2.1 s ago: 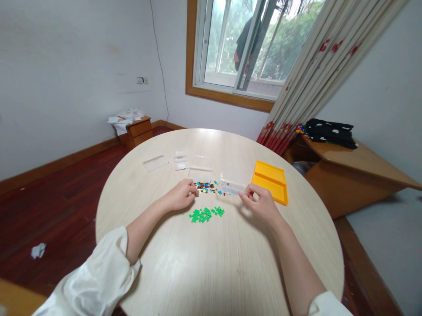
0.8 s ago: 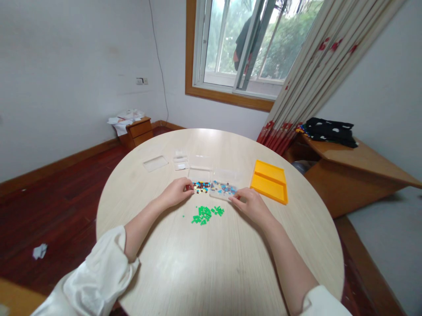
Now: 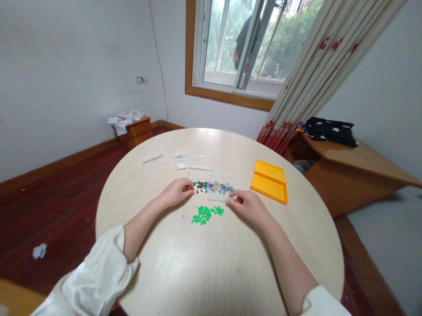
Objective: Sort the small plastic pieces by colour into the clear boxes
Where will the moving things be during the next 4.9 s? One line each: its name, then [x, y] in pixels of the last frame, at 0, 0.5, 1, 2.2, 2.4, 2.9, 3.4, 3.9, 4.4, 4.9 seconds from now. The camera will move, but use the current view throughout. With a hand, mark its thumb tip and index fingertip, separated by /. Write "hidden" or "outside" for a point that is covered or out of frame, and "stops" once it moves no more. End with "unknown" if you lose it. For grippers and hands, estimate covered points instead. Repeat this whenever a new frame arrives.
clear hinged plastic box: [220, 188] [220, 188] [219, 187] [209, 188] stops
left hand: [193, 192]/[193, 193] [194, 193]/[195, 194] [198, 206]/[201, 207] [199, 188]/[201, 190] [198, 187]/[200, 189] [198, 187]/[199, 188] [200, 206]/[202, 209] [196, 210]/[201, 214] [196, 211]/[198, 214] [199, 205]/[199, 211]
right hand: [228, 200]/[228, 198] [222, 207]/[219, 212] [225, 198]/[221, 199] [221, 199]/[217, 199] [221, 200]/[218, 198] [225, 209]/[222, 213] [226, 209]/[223, 215] [223, 193]/[219, 190] [221, 207]/[219, 211] [222, 214]/[221, 216]

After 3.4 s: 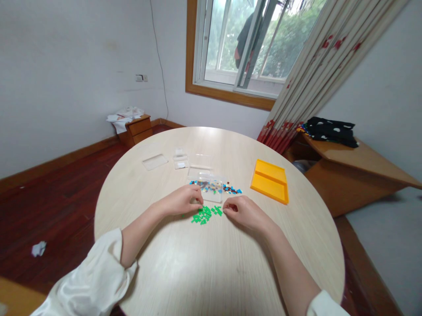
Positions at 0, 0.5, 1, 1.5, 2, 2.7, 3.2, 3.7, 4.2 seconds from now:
left hand: [201, 206]/[203, 209] [196, 211]/[201, 214] [196, 211]/[199, 215] [199, 205]/[199, 212] [194, 214]/[196, 215] [190, 215]/[193, 216] [197, 193]/[201, 194] [201, 190]/[205, 183] [200, 206]/[202, 208]
right hand: [227, 209]/[224, 215] [224, 193]/[220, 190] [222, 207]/[220, 212] [223, 215]/[222, 217] [224, 216]/[220, 218] [226, 196]/[223, 193] [226, 192]/[223, 187] [221, 199]/[217, 198] [221, 210]/[216, 212]

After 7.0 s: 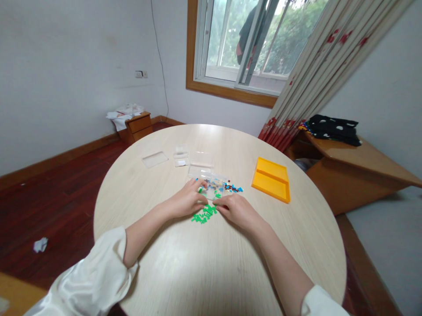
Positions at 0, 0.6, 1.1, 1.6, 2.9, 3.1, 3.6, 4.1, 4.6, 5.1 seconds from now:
left hand: [205, 206]/[210, 207] [205, 205]/[210, 206] [204, 206]/[208, 208] [203, 207]/[205, 209] [202, 188]/[198, 195] [203, 192]/[200, 196] [204, 210]/[206, 211] [204, 209]/[204, 212] stops
right hand: [218, 207]/[214, 211] [219, 208]/[215, 209] [218, 209]/[217, 214] [218, 208]/[216, 215] [224, 189]/[220, 190] [224, 188]/[220, 185] [215, 210]/[213, 215] [215, 203]/[211, 203] [215, 204]/[212, 205] [212, 215]/[214, 220]

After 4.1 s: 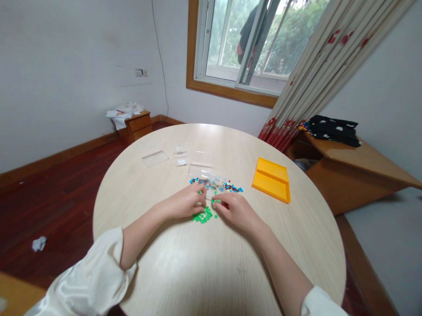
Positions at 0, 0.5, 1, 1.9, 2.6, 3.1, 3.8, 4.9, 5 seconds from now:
left hand: [203, 209]/[203, 212] [202, 210]/[203, 213] [203, 212]/[202, 214] [202, 195]/[202, 199] [204, 206]/[204, 210] [201, 204]/[203, 208] [201, 208]/[205, 211] [198, 199]/[197, 203] [195, 204]/[194, 208]
right hand: [215, 203]/[210, 203] [215, 204]/[212, 205] [211, 215]/[214, 220] [212, 215]/[211, 217] [212, 216]/[210, 217] [213, 215]/[211, 218] [221, 192]/[218, 191] unknown

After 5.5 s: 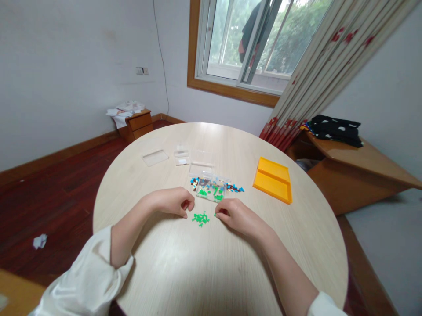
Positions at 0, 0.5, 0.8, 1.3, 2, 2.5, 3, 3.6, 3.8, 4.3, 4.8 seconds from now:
left hand: [185, 217]/[187, 215] [183, 215]/[185, 215] [184, 212]/[186, 213] [201, 185]/[199, 187] [201, 211]/[198, 210] [194, 216]/[196, 216] [192, 210]/[197, 213] stops
right hand: [220, 214]/[216, 219] [219, 215]/[216, 219] [221, 215]/[218, 221] [222, 214]/[218, 221] [226, 189]/[220, 186] [205, 224]/[200, 215] [210, 216]/[206, 219] [212, 215]/[208, 219] [214, 216]/[209, 219] [216, 216]/[212, 224] [217, 202]/[214, 206]

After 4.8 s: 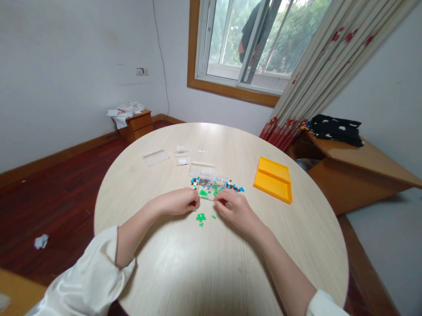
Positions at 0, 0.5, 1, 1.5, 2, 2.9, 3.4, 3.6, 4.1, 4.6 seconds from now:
bunch of small green plastic pieces: [201, 219] [201, 219] [201, 219] [201, 219] [201, 220] [207, 215] [207, 216] [207, 215] [207, 216] [210, 216]
left hand: [192, 208]/[195, 214] [196, 208]/[197, 212] [204, 187]/[207, 189] [203, 188]/[204, 191] [199, 187]/[199, 191] [203, 227]/[199, 214] [202, 217]/[202, 217] [200, 213]/[202, 218] [202, 210]/[202, 216] [204, 189]/[207, 190]
right hand: [217, 202]/[214, 205] [221, 197]/[213, 196] [218, 216]/[215, 223] [223, 193]/[216, 189] [202, 222]/[196, 221] [212, 209]/[204, 212] [211, 218]/[209, 219] [214, 216]/[211, 219] [215, 216]/[212, 220] [218, 218]/[212, 220]

